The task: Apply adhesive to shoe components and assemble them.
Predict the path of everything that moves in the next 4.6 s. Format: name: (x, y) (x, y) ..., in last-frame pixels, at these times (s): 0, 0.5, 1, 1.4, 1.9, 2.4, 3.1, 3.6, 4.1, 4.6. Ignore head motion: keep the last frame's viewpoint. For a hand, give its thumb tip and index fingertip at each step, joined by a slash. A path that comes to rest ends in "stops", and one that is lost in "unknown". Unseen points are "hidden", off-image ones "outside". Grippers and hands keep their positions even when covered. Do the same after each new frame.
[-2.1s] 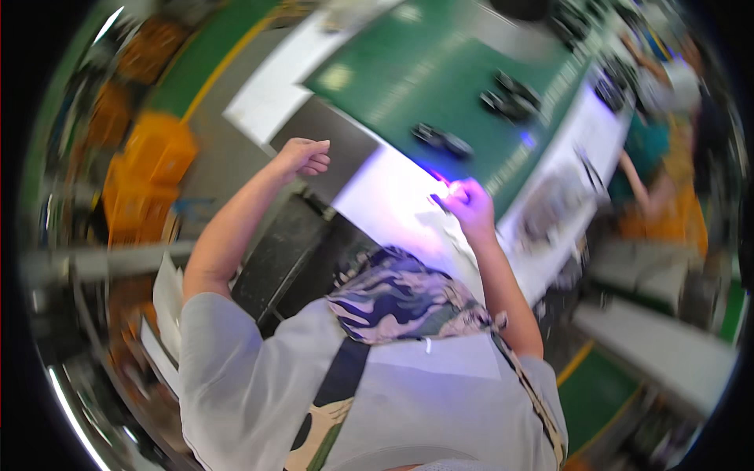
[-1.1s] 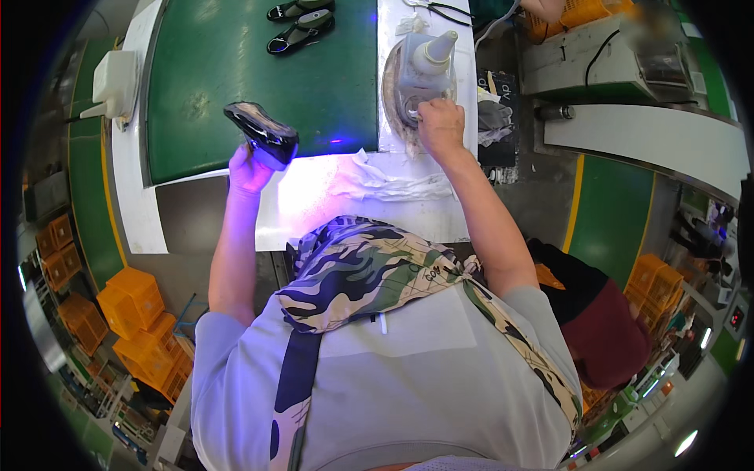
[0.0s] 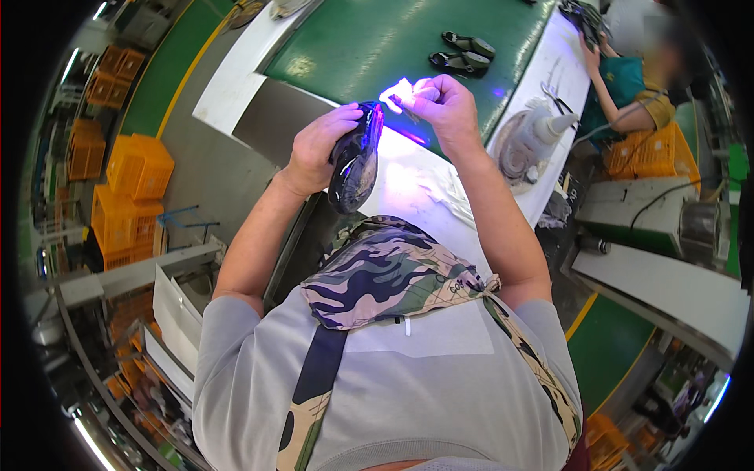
small adhesive brush with white cloth: (408, 97) (342, 135) (336, 117) (342, 98) (345, 113) (356, 128) (336, 125) (298, 147) (276, 150) (296, 146)
glossy black shoe on green last: (356, 157) (300, 176) (311, 162) (310, 163) (311, 145) (315, 145) (118, 252) hidden hidden hidden
left hand: (361, 146)/(357, 120) (320, 160)/(308, 137) (324, 186)/(324, 154) (327, 180)/(333, 154) (319, 137)/(337, 137) (313, 124)/(333, 123) (158, 208)/(160, 175) unknown
right hand: (408, 100)/(421, 95) (345, 135)/(355, 123) (342, 118)/(354, 107) (347, 100)/(361, 90) (351, 115)/(363, 106) (365, 132)/(376, 119) (341, 130)/(349, 118) (302, 149)/(304, 138) (279, 151)/(282, 142) (298, 146)/(305, 140)

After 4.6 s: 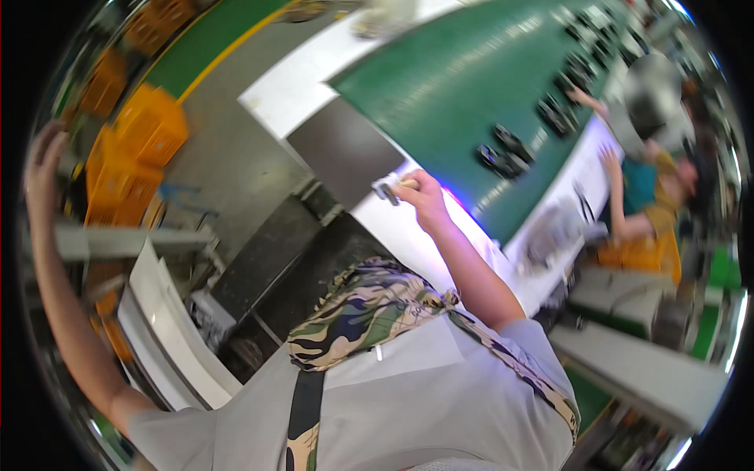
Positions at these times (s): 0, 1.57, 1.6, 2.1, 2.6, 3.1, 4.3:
small adhesive brush with white cloth: (392, 188) (545, 200) (541, 197) (481, 194) (478, 177) (490, 177) (455, 218)
glossy black shoe on green last: (500, 162) (494, 203) (494, 208) (445, 222) (436, 198) (446, 211) (412, 221)
left hand: (57, 140)/(59, 125) (500, 208)/(515, 187) (500, 205)/(514, 185) (447, 211)/(457, 191) (430, 223)/(434, 198) (444, 235)/(447, 211) (405, 201)/(417, 208)
right hand: (395, 190)/(403, 186) (546, 203)/(550, 204) (542, 201)/(546, 201) (484, 195)/(497, 193) (484, 180)/(497, 182) (497, 176)/(512, 182) (460, 224)/(474, 218)

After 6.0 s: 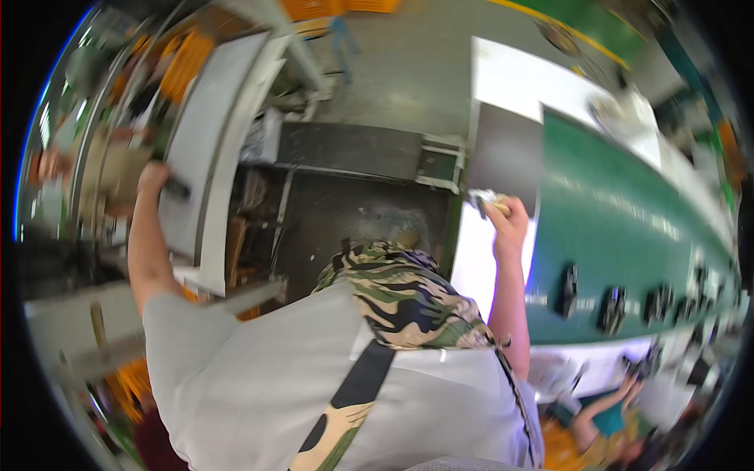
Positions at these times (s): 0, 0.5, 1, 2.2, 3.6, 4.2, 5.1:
small adhesive brush with white cloth: (487, 203) (526, 303) (502, 397) (576, 258) (521, 201) (499, 203) (487, 184)
glossy black shoe on green last: (173, 185) hidden hidden hidden (168, 164) stops
glossy black shoe on green last: (569, 290) (569, 290) (578, 273) (604, 288) (540, 194) (497, 177) (277, 112)
left hand: (183, 167)/(178, 170) (510, 221)/(499, 224) (578, 271)/(568, 266) (547, 243)/(575, 231) (495, 184)/(500, 192) (469, 165)/(480, 182) (383, 121)/(423, 129)
right hand: (490, 207)/(499, 207) (527, 303)/(531, 312) (506, 393)/(502, 400) (579, 261)/(587, 275) (520, 207)/(534, 211) (500, 214)/(517, 215) (484, 192)/(501, 192)

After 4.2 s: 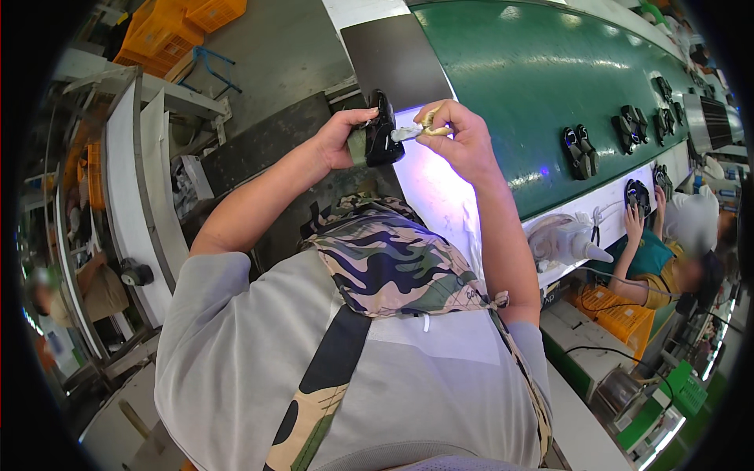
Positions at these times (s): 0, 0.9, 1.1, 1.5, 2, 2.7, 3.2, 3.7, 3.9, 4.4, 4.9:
small adhesive brush with white cloth: (417, 131) (398, 118) (400, 110) (415, 115) (481, 172) (520, 274) (522, 257) (569, 190) (550, 146) (490, 112) (506, 96)
glossy black shoe on green last: (378, 130) (252, 165) (129, 186) (103, 228) (66, 251) stops
glossy black shoe on green last: (574, 153) (574, 153) (574, 153) (574, 153) (574, 153) (540, 150) (533, 144) (488, 133) (458, 136) (423, 124) (426, 136)
left hand: (375, 111)/(393, 118) (276, 122)/(315, 106) (170, 132)/(186, 120) (111, 212)/(105, 215) (369, 108)/(362, 91) (565, 151)/(535, 153) (546, 144)/(549, 149) (517, 163)/(543, 150) (495, 141)/(517, 114) (438, 126)/(465, 93) (411, 160)/(433, 131)
right hand: (422, 139)/(439, 133) (400, 126)/(414, 119) (401, 119)/(414, 113) (416, 120)/(429, 118) (484, 171)/(494, 176) (519, 271)/(521, 281) (521, 258)/(524, 266) (567, 192)/(571, 199) (547, 152)/(555, 158) (495, 114)/(517, 119) (513, 104)/(535, 117)

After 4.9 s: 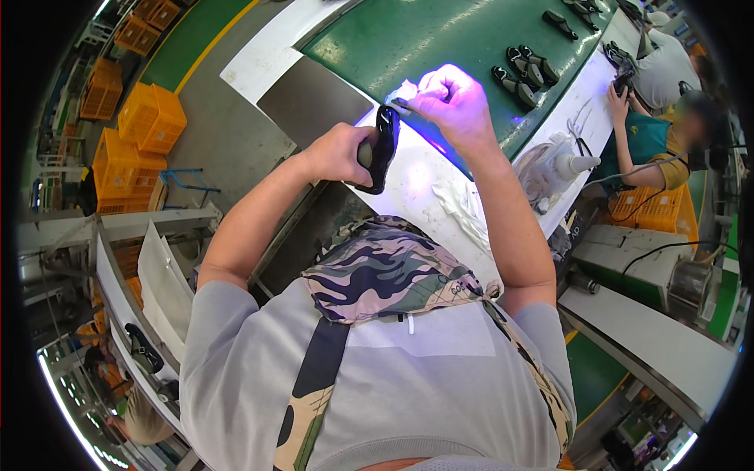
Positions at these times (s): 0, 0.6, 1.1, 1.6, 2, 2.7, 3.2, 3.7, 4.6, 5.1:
small adhesive brush with white cloth: (404, 97) (384, 123) (356, 152) (327, 176) (302, 181) (324, 161) (361, 160) (523, 215) (498, 114) (396, 91)
glossy black shoe on green last: (377, 150) (352, 145) (321, 162) (295, 193) (276, 201) (89, 302) hidden hidden hidden (84, 311)
glossy black shoe on green last: (514, 88) (514, 88) (514, 88) (514, 88) (514, 88) (514, 88) (514, 88) (514, 88) (435, 112) (355, 139)
left hand: (369, 176)/(375, 146) (355, 159)/(372, 139) (321, 152)/(339, 149) (287, 175)/(308, 172) (267, 186)/(291, 177) (74, 291)/(80, 290) (148, 183)/(139, 179) (495, 97)/(479, 109) (440, 126)/(446, 95) (357, 124)/(360, 105)
right hand: (413, 99)/(434, 99) (389, 126)/(407, 121) (362, 159)/(374, 145) (336, 179)/(343, 167) (312, 182)/(318, 171) (331, 163)/(337, 152) (366, 160)/(377, 154) (522, 214)/(530, 223) (498, 118)/(507, 122) (401, 94)/(415, 93)

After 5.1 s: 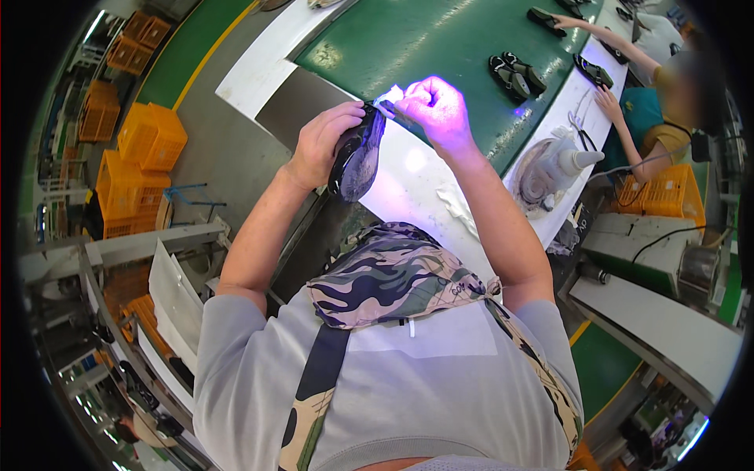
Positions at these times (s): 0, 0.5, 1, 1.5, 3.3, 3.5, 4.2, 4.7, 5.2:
small adhesive brush with white cloth: (395, 101) (377, 123) (393, 101) (380, 121) (334, 167) (330, 173) (327, 177) (356, 177) (383, 175)
glossy black shoe on green last: (357, 153) (353, 148) (365, 160) (348, 161) (103, 260) (63, 293) (70, 304) (104, 382) hidden
left hand: (358, 137)/(360, 118) (353, 149)/(351, 123) (361, 191)/(371, 151) (355, 167)/(369, 146) (103, 255)/(106, 231) (61, 285)/(64, 270) (64, 307)/(66, 317) (98, 374)/(94, 378) (85, 308)/(75, 303)
right hand: (401, 104)/(415, 102) (383, 123)/(397, 114) (403, 102)/(424, 102) (385, 124)/(401, 119) (337, 169)/(344, 161) (333, 172)/(339, 163) (327, 178)/(334, 170) (358, 175)/(365, 167) (385, 171)/(394, 167)

